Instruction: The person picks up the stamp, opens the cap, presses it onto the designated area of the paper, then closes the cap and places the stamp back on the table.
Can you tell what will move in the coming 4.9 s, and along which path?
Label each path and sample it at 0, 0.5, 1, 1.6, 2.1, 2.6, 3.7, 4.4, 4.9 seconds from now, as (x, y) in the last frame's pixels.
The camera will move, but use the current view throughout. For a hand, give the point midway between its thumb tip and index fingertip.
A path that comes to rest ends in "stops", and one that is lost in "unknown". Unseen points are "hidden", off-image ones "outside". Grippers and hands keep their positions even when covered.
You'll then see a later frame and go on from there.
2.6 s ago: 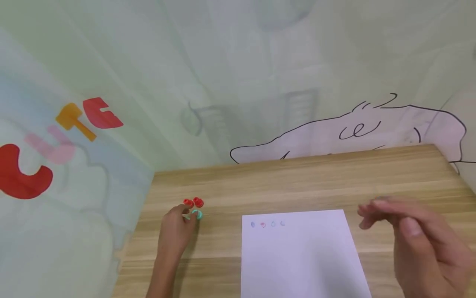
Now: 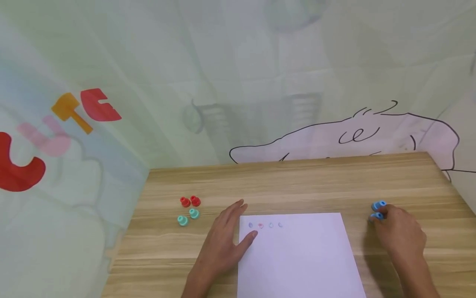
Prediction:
blue stamp: (377, 216) (373, 214) (356, 210) (329, 205) (311, 210) (292, 220) (280, 229) (285, 231) (285, 223)
left hand: (243, 217) (241, 217) (239, 217) (243, 216) (253, 217) (265, 223) (268, 229) (273, 232) (263, 228)
right hand: (364, 210) (360, 208) (343, 207) (316, 202) (301, 208) (284, 217) (273, 223) (280, 226) (278, 220)

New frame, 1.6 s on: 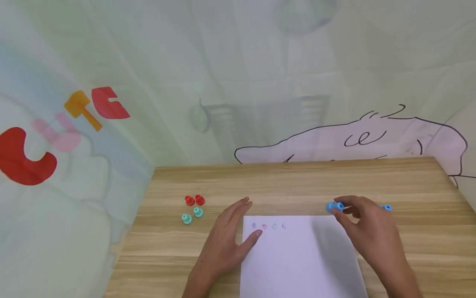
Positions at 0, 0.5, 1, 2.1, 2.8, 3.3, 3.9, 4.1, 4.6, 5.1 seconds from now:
blue stamp: (335, 207) (318, 211) (299, 220) (287, 229) (291, 231) (291, 223) (295, 218) (297, 218) stops
left hand: (248, 216) (258, 217) (270, 223) (273, 229) (278, 232) (268, 228) (262, 225) stops
right hand: (322, 204) (307, 209) (289, 217) (278, 223) (285, 227) (283, 220) (285, 216) stops

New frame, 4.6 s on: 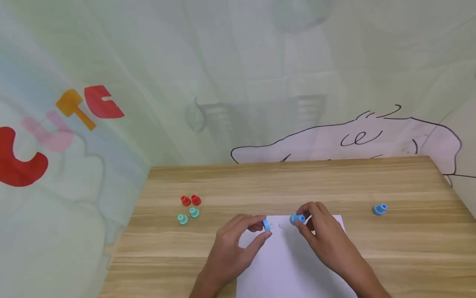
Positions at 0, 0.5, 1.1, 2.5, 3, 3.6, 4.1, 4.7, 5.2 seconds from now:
blue stamp: (297, 219) (296, 219) (293, 223) (291, 223) (292, 224) (296, 211) (291, 210) (282, 219) (277, 225)
right hand: (286, 217) (285, 218) (283, 225) (281, 224) (281, 224) (287, 210) (283, 207) (276, 219) (272, 224)

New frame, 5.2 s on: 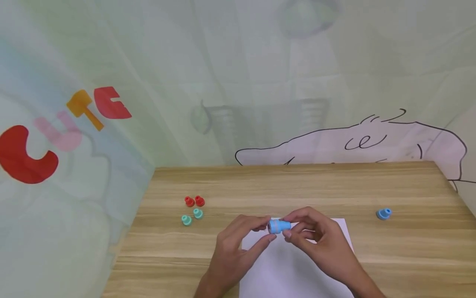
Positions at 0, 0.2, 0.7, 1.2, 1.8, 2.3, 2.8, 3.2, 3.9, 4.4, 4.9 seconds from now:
blue stamp: (281, 226) (281, 227) (281, 231) (280, 230) (279, 234) (276, 236) (235, 224) (202, 217) (188, 227) (188, 233) (189, 234)
left hand: (263, 226) (264, 228) (265, 231) (265, 231) (266, 232) (262, 234) (223, 223) (192, 216) (178, 223) (178, 229) (177, 230)
right hand: (276, 225) (275, 226) (275, 231) (274, 232) (271, 227) (268, 228) (275, 221) (283, 215) (298, 205) (301, 203) (319, 193)

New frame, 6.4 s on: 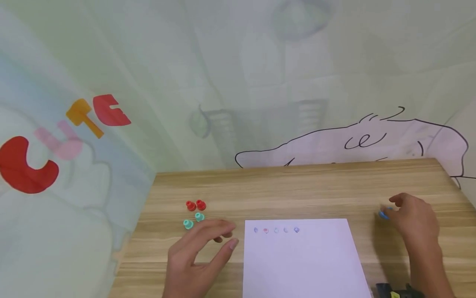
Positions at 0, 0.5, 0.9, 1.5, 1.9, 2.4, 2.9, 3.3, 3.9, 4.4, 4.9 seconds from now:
blue stamp: (384, 214) (382, 210) (367, 199) (315, 208) (291, 227) (288, 239) (286, 232) (285, 231) (297, 202) (309, 194) (306, 213)
blue stamp cap: hidden hidden hidden hidden hidden hidden hidden hidden (269, 216) (251, 207) (242, 207)
left hand: (226, 233) (232, 239) (233, 238) (262, 233) (275, 234) (282, 242) (282, 238) (281, 234) (260, 218) (244, 209) (236, 209)
right hand: (377, 203) (374, 207) (361, 196) (319, 206) (297, 230) (287, 234) (286, 236) (286, 232) (302, 211) (307, 209) (301, 222)

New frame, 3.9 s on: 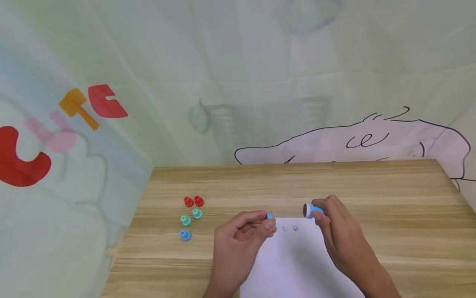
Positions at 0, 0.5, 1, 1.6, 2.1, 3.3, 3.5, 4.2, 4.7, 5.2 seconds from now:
blue stamp: (314, 211) (321, 206) (311, 220) (308, 224) (308, 226) (309, 225) (311, 223) (304, 211) (297, 221) (293, 228)
blue stamp cap: (270, 216) (252, 206) (242, 206) (239, 207) (239, 207) (241, 210) (242, 211) (251, 213) (272, 222) (282, 228)
left hand: (260, 217) (244, 209) (236, 209) (232, 209) (232, 209) (233, 211) (233, 212) (242, 214) (264, 221) (275, 226)
right hand: (304, 211) (308, 209) (301, 222) (298, 225) (298, 225) (298, 226) (298, 225) (291, 214) (289, 223) (285, 231)

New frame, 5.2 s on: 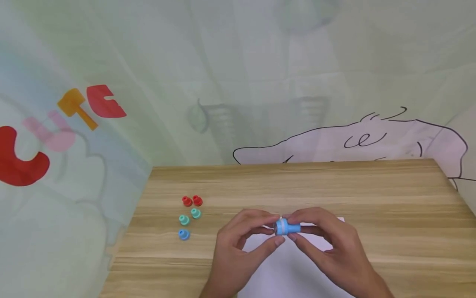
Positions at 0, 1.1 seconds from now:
right hand: (280, 230) (281, 240)

